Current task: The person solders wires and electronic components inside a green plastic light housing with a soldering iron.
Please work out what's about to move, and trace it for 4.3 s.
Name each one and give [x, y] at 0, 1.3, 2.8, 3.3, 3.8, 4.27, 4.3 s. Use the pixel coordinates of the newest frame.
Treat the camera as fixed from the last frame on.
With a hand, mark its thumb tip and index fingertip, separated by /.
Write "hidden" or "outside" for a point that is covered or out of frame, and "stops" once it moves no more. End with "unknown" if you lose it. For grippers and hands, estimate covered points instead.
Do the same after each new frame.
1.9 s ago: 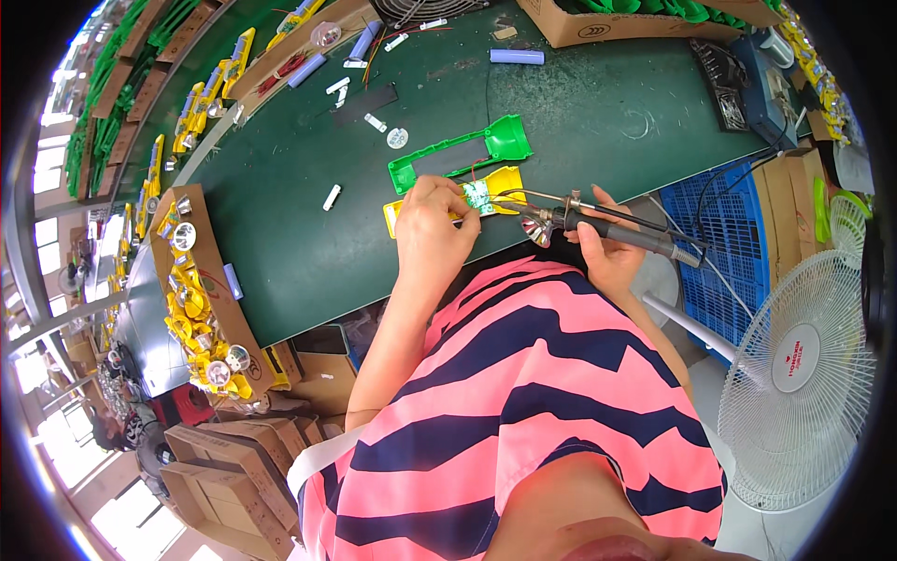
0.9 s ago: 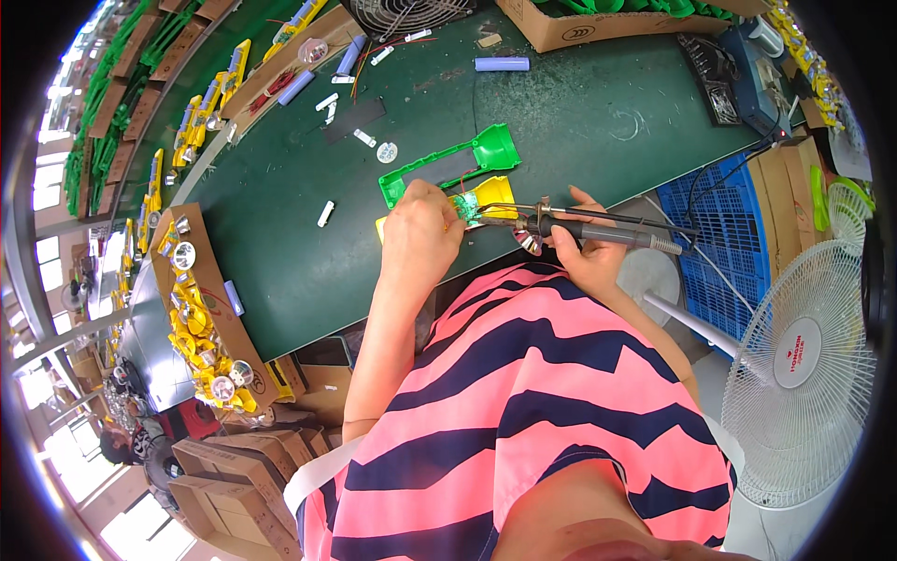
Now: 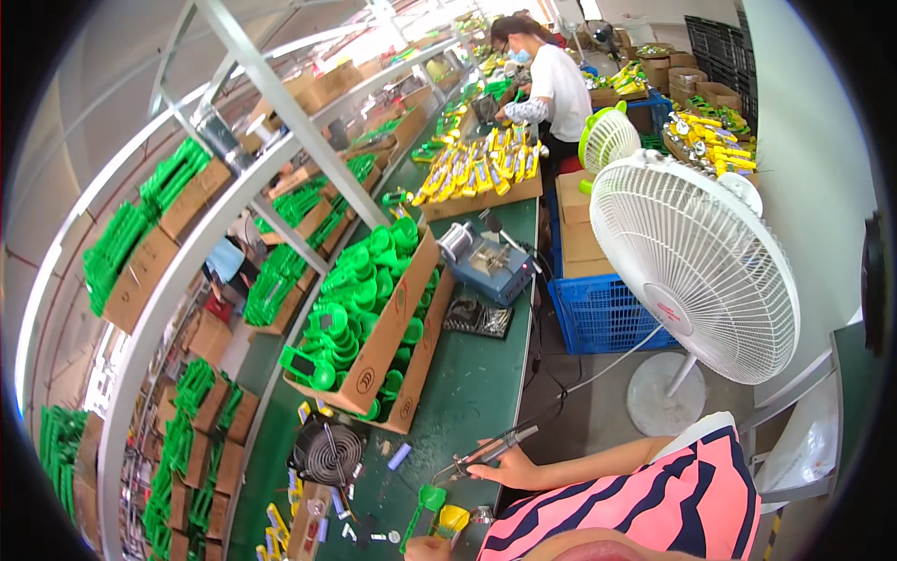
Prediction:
soldering iron: [488, 452] [511, 394] [506, 372] [512, 376] [412, 289] [365, 287] [364, 286]
green plastic light housing: [421, 515] [432, 531] [280, 411] stops
yellow light housing with circuit board: [448, 526] [451, 535] [287, 409] stops
yellow light housing with circuit board: hidden [287, 488] [292, 393] [336, 530] outside outside outside
left hand: [451, 542]/[443, 545] [460, 555]/[438, 558] [302, 412]/[285, 408] outside/[310, 535] outside outside outside
right hand: [471, 471]/[468, 463] [502, 400]/[498, 392] [508, 371]/[503, 366] [511, 375]/[507, 374] [387, 303]/[380, 278] [345, 289]/[323, 279] [344, 288]/[322, 280]

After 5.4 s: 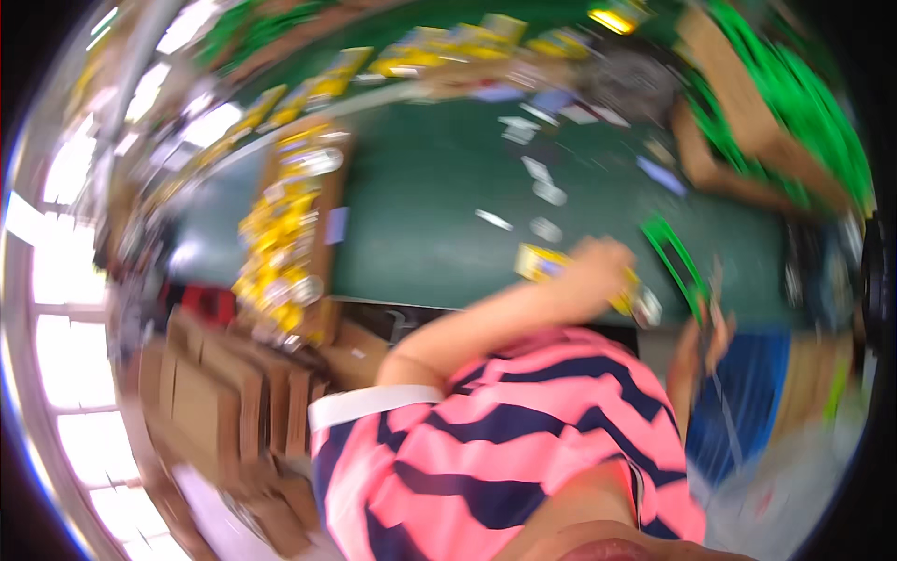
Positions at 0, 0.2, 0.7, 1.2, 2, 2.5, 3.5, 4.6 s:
soldering iron: [709, 330] [704, 338] [699, 303] [678, 311] [662, 279] [660, 279] [694, 319] [688, 296]
green plastic light housing: [676, 264] [681, 269] [654, 254] [631, 282] [619, 268] [617, 267] [627, 270] [634, 269]
left hand: [614, 291]/[619, 283] [630, 301]/[627, 295] [627, 258]/[625, 247] [605, 264]/[601, 258] [581, 254]/[582, 253] [580, 251]/[580, 252] [576, 251]/[577, 252] [616, 260]/[622, 260]
right hand: [698, 314]/[704, 301] [700, 324]/[708, 308] [689, 296]/[703, 278] [658, 316]/[675, 292] [662, 279]/[661, 273] [652, 278]/[653, 272] [685, 316]/[699, 301] [664, 311]/[690, 283]

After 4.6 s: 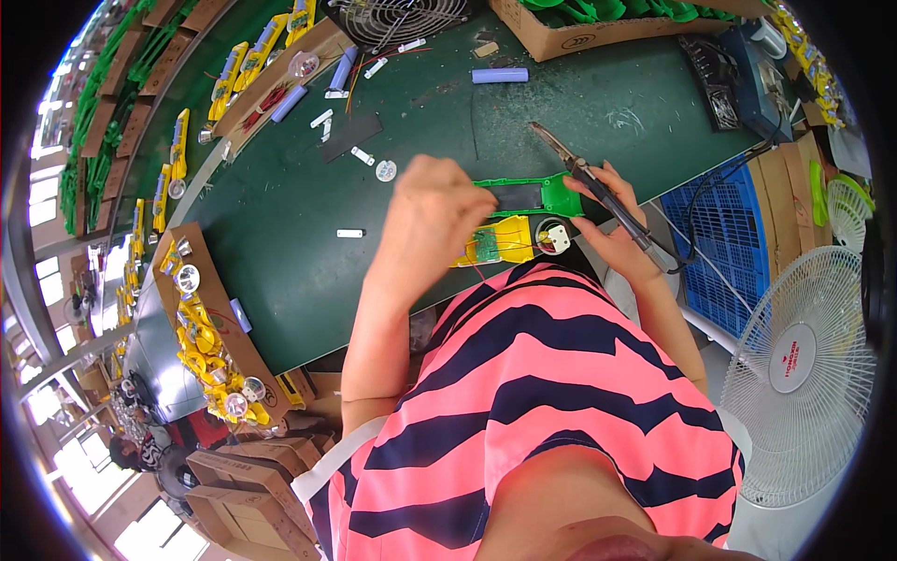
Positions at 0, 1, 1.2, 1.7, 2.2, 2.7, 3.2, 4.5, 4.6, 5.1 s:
soldering iron: [598, 189] [614, 193] [602, 180] [589, 168] [616, 198] [534, 218] [547, 183] [596, 232] [596, 230] [604, 228]
yellow light housing with circuit board: [475, 244] [475, 244] [475, 244] [475, 244] [475, 244] [475, 244] [465, 216] stops
green plastic light housing: [516, 196] [472, 202] [477, 168] stops
left hand: [483, 207]/[491, 202] [483, 206]/[485, 205] [484, 206]/[484, 206] [475, 213]/[479, 209] [480, 205]/[480, 205] [480, 205]/[484, 201] [490, 240]/[491, 231] [477, 218]/[473, 218] stops
right hand: [579, 218]/[593, 176] [579, 207]/[581, 177] [590, 187]/[589, 172] [566, 187]/[563, 170] [589, 205]/[589, 184] [517, 262]/[522, 195] [529, 219]/[526, 159] [569, 236]/[576, 213] [572, 235]/[577, 214] [588, 232]/[593, 210]

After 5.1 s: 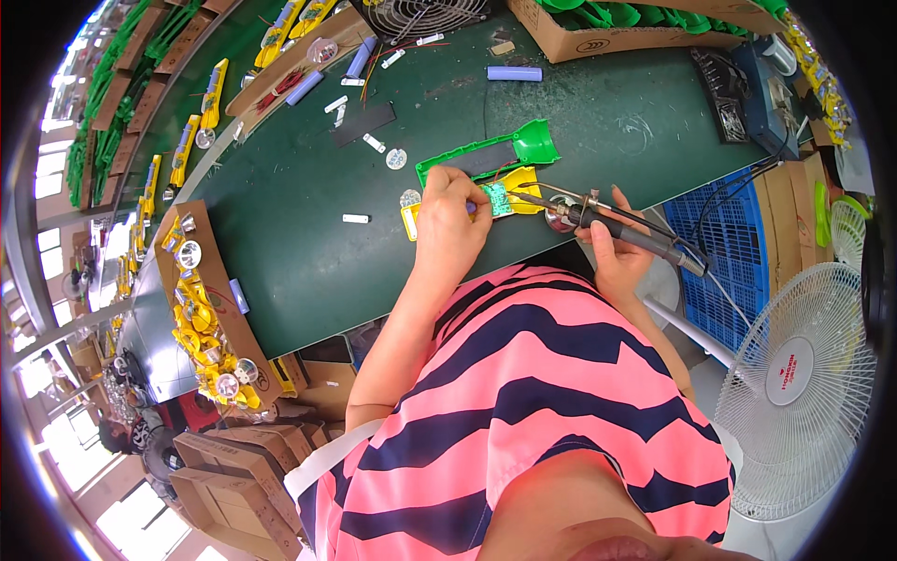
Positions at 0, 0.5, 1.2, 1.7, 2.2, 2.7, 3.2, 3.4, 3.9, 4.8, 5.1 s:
soldering iron: [610, 226] [607, 234] [613, 232] [604, 227] [611, 219] [606, 221] [609, 217] [614, 216] [659, 205] [688, 179] [685, 191]
yellow light housing with circuit board: [479, 202] [479, 202] [479, 202] [479, 202] [479, 202] [479, 202] [479, 202] [479, 202] [479, 202] outside outside
green plastic light housing: [489, 157] [489, 157] [489, 157] [489, 157] [489, 157] [489, 157] [489, 157] [489, 157] [489, 157] outside outside
left hand: [485, 206]/[480, 202] [437, 263]/[419, 274] [482, 227]/[492, 212] unknown
right hand: [594, 229]/[599, 208] [583, 236]/[592, 216] [588, 233]/[594, 213] [578, 229]/[586, 212] [597, 218]/[604, 190] [584, 222]/[590, 204] [592, 216]/[598, 197] [600, 215]/[608, 193] [646, 204]/[658, 181] [679, 165]/[690, 154] [676, 180]/[689, 168]

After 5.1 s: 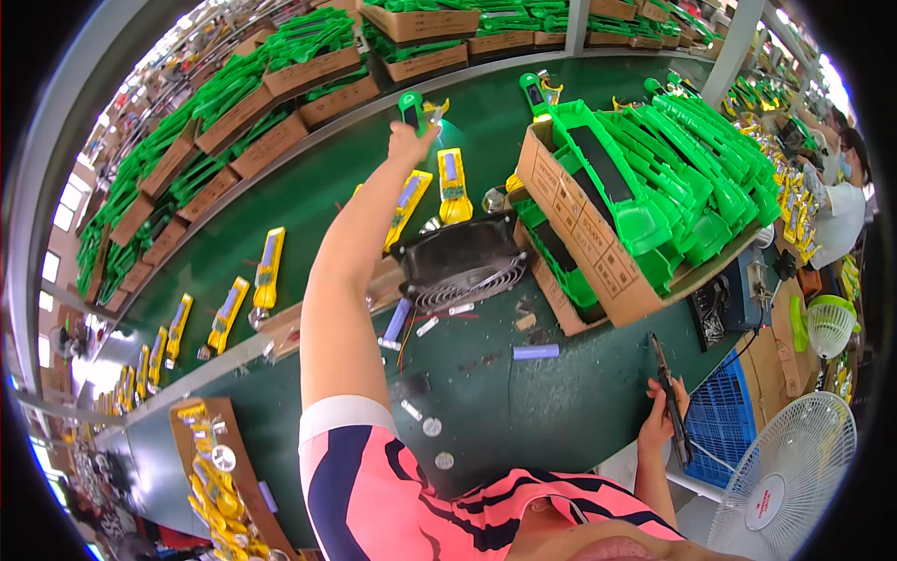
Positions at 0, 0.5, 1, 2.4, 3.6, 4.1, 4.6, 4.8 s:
soldering iron: [670, 400] [674, 396] [693, 407] [622, 430] [562, 433] [599, 444] [592, 445] [590, 442]
yellow light housing with circuit board: [433, 123] [453, 118] [453, 118] hidden hidden hidden hidden hidden
green plastic light housing: [411, 115] [435, 114] [435, 114] hidden hidden hidden hidden hidden
yellow light housing with circuit board: [453, 185] [462, 183] [331, 157] [496, 508] stops
green plastic light housing: hidden hidden hidden [581, 424] [513, 475] [517, 471] [526, 479] [526, 480]
left hand: [438, 129]/[402, 128] [471, 168]/[452, 125] [330, 141]/[323, 107] [521, 458]/[527, 452] [468, 452]/[470, 450] stops
right hand: [663, 392]/[675, 379] [665, 391]/[678, 380] [686, 394]/[700, 383] [606, 436]/[619, 418] [547, 442]/[545, 433] [579, 450]/[581, 434] [568, 467]/[581, 437] [569, 463]/[579, 435]

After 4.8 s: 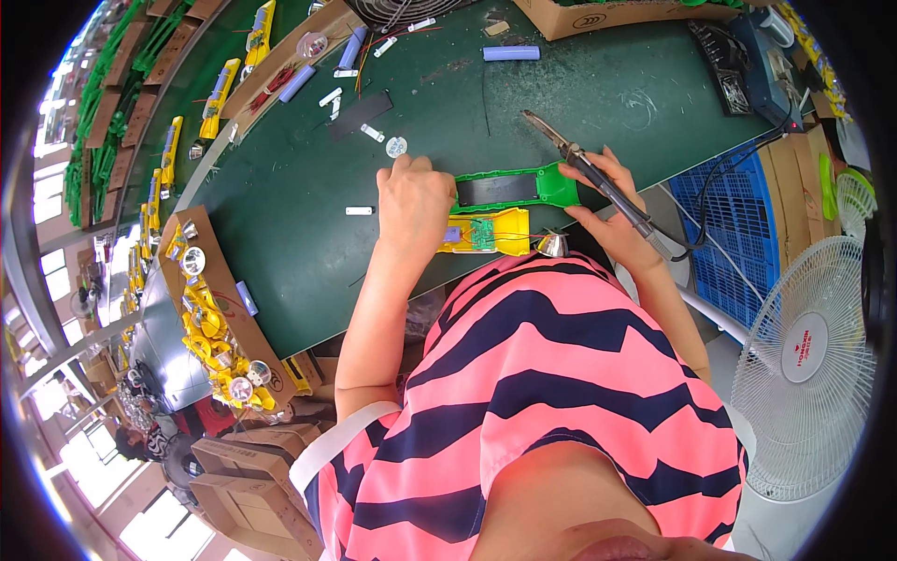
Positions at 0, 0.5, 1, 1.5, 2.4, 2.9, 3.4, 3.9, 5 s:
soldering iron: [596, 178] [594, 177] [606, 181] [596, 160] [548, 205] [558, 179] [605, 225] [612, 225] [624, 224]
yellow light housing with circuit board: [469, 233] [469, 233] [469, 233] [469, 233] [469, 233] [481, 205] stops
green plastic light housing: [505, 188] [509, 186] [478, 187] [478, 158] stops
left hand: [442, 195]/[444, 193] [495, 223]/[506, 207] [486, 192]/[488, 189] [483, 191]/[486, 190] [482, 194]/[482, 193] [490, 220]/[482, 206] [490, 216]/[485, 211] [487, 215]/[482, 211] [483, 228]/[468, 229]
right hand: [573, 210]/[579, 164] [569, 208]/[581, 160] [570, 194]/[575, 159] [573, 170]/[572, 158] [524, 249]/[538, 184] [538, 228]/[540, 154] [577, 228]/[586, 209] [587, 224]/[592, 208] [599, 224]/[604, 206]

